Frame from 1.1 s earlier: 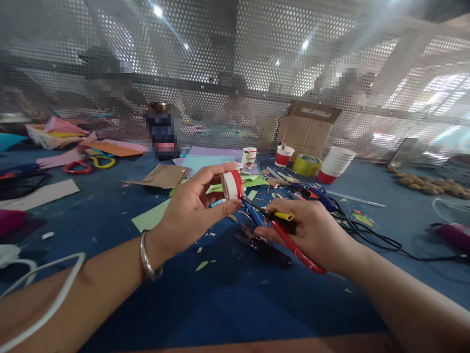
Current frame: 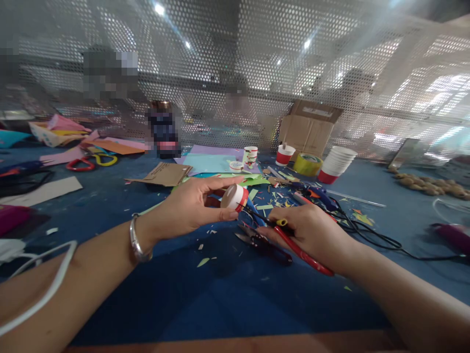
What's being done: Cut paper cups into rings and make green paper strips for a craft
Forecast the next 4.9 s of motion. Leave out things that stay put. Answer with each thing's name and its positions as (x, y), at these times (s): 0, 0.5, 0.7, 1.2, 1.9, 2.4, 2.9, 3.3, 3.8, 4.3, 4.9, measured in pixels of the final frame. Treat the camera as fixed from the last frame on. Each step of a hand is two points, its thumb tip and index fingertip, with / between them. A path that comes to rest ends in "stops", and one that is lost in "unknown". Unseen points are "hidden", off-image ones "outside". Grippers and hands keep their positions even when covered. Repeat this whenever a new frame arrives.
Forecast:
red and white paper cup bottom: (235, 198) (234, 195) (232, 195) (227, 194) (225, 192) (230, 194) (234, 201) (235, 201) (234, 203) (229, 203) (227, 200)
scissors with red and yellow handles: (285, 232) (286, 233) (285, 233) (280, 233) (281, 227) (284, 221) (285, 225) (285, 225) (286, 229) (286, 229) (281, 226)
left hand: (239, 216)/(247, 179) (241, 212)/(246, 174) (241, 211)/(248, 175) (237, 203)/(246, 171) (233, 203)/(233, 182) (236, 209)/(239, 182) (238, 217)/(247, 188) (234, 218)/(247, 190) (233, 218)/(248, 189) (235, 219)/(248, 189) (237, 212)/(241, 193)
right hand: (260, 230)/(280, 237) (263, 226)/(280, 236) (262, 228)/(278, 236) (265, 226)/(275, 232) (253, 239)/(280, 236) (258, 236)/(280, 236) (257, 239)/(283, 240) (258, 238)/(289, 239) (258, 237)/(288, 240) (258, 236)/(288, 241) (258, 231)/(280, 234)

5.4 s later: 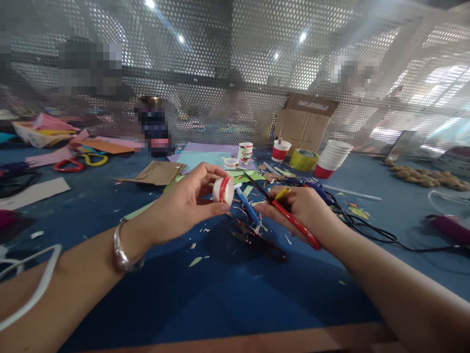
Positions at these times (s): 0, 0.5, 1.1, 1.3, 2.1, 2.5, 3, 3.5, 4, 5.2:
red and white paper cup bottom: (223, 190) (243, 206) (240, 205) (234, 201) (239, 222) (237, 228) (233, 239) (233, 246) (225, 229) (228, 200)
scissors with red and yellow handles: (281, 206) (281, 205) (283, 205) (281, 209) (282, 250) (282, 250) (282, 250) (282, 250) (282, 250) (290, 193)
left hand: (233, 205)/(228, 179) (248, 226)/(242, 192) (243, 206)/(250, 185) (231, 191)/(247, 188) (247, 209)/(250, 220) (252, 223)/(234, 235) (249, 235)/(233, 244) (251, 248)/(233, 250) (245, 223)/(229, 236) (239, 197)/(238, 199)
right hand: (253, 211)/(276, 215) (253, 210)/(267, 212) (261, 202)/(272, 205) (266, 207)/(276, 211) (253, 216)/(250, 211) (255, 221)/(248, 227) (249, 232)/(252, 241) (246, 239)/(252, 242) (259, 212)/(267, 224) (278, 200)/(278, 197)

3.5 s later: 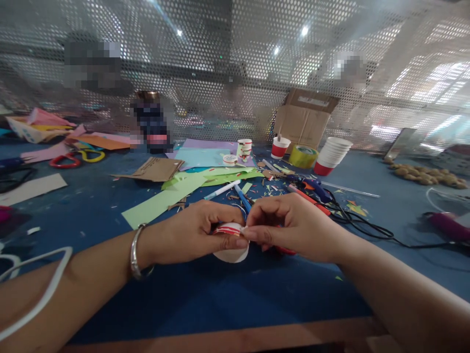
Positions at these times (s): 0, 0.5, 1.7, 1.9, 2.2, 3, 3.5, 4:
red and white paper cup bottom: (231, 242) (222, 225) (225, 196) (227, 200) (226, 197) (211, 183) (209, 184) (213, 190)
scissors with red and yellow handles: (281, 248) (281, 248) (288, 190) (284, 188) (288, 186) (287, 185) (266, 213) (266, 218)
left hand: (248, 244)/(230, 246) (243, 219)/(226, 233) (237, 194)/(236, 196) (240, 198)/(238, 200) (237, 195)/(236, 196) (222, 189)/(218, 181) (220, 188)/(215, 184) (224, 196)/(221, 191)
right hand: (243, 235)/(250, 238) (257, 209)/(264, 221) (276, 197)/(276, 194) (280, 186)/(276, 186) (307, 158)/(273, 181) (311, 143)/(263, 178) (245, 229)/(258, 225) (249, 235)/(255, 232)

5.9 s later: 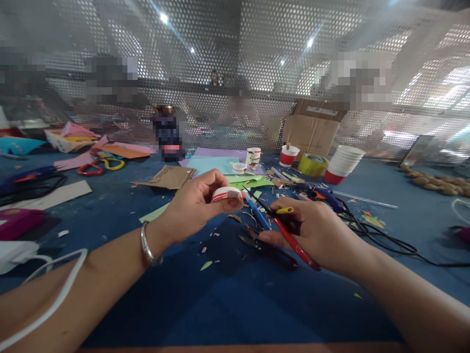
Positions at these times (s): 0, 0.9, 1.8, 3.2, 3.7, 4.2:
red and white paper cup bottom: (227, 197) (233, 203) (235, 211) hidden hidden (235, 218)
scissors with red and yellow handles: (283, 225) (277, 231) (274, 234) stops
left hand: (244, 201)/(229, 195) (250, 209)/(234, 201) (252, 222)/(238, 213) unknown
right hand: (260, 238)/(271, 225) (260, 232)/(263, 219) (257, 233)/(266, 223) (256, 233)/(268, 224) (266, 231)/(272, 231) (270, 227)/(278, 235)

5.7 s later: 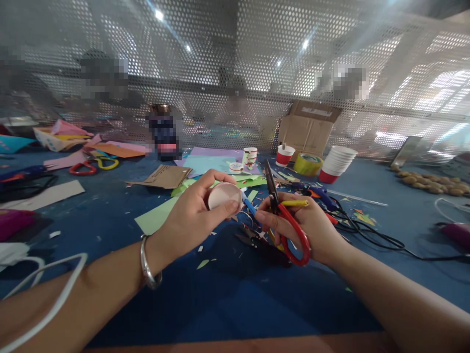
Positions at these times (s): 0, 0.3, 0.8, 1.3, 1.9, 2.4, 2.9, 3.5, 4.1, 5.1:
red and white paper cup bottom: (225, 198) (239, 216) (239, 219) (234, 210) (230, 202) (219, 190) (225, 196) (225, 196) (224, 198) (228, 208)
scissors with red and yellow handles: (283, 217) (283, 220) (286, 220) (288, 212) (297, 212) (290, 239) (291, 239) (289, 241) (293, 246) (285, 233)
left hand: (245, 202)/(237, 188) (258, 224)/(249, 205) (261, 225)/(254, 213) (250, 209)/(242, 200) (242, 208)/(234, 199) (233, 192)/(216, 185) (231, 199)/(222, 197) (225, 201)/(223, 206) (226, 205)/(224, 207) (243, 215)/(240, 213)
right hand: (252, 219)/(261, 215) (252, 223)/(257, 218) (253, 227)/(261, 223) (265, 212)/(266, 211) (268, 212)/(271, 214) (262, 249)/(264, 263) (263, 246)/(266, 264) (261, 254)/(267, 268) (261, 257)/(275, 277) (257, 247)/(281, 244)

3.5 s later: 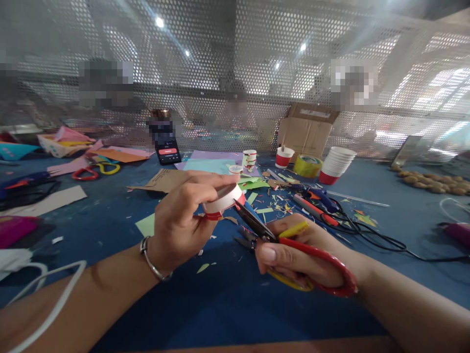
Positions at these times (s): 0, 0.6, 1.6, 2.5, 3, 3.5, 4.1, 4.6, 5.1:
red and white paper cup bottom: (223, 201) (223, 203) (227, 212) (220, 196) (218, 195) (223, 198) (220, 196) (222, 204) (223, 204)
scissors with red and yellow handles: (288, 245) (291, 250) (284, 237) (281, 232) (279, 232) (280, 235) (282, 237) (278, 233) (278, 228)
left hand: (224, 206)/(222, 211) (225, 209)/(222, 212) (242, 219)/(239, 217) (235, 203)/(230, 205) (227, 201)/(224, 202) (233, 204)/(225, 213) (236, 204)/(231, 207) (237, 207)/(230, 208) (241, 209)/(235, 207)
right hand: (260, 258)/(266, 272) (259, 261)/(274, 281) (256, 251)/(280, 247) (256, 231)/(277, 232) (258, 231)/(269, 231) (258, 231)/(267, 237) (264, 226)/(278, 237) (267, 225)/(280, 230) (266, 220)/(279, 226)

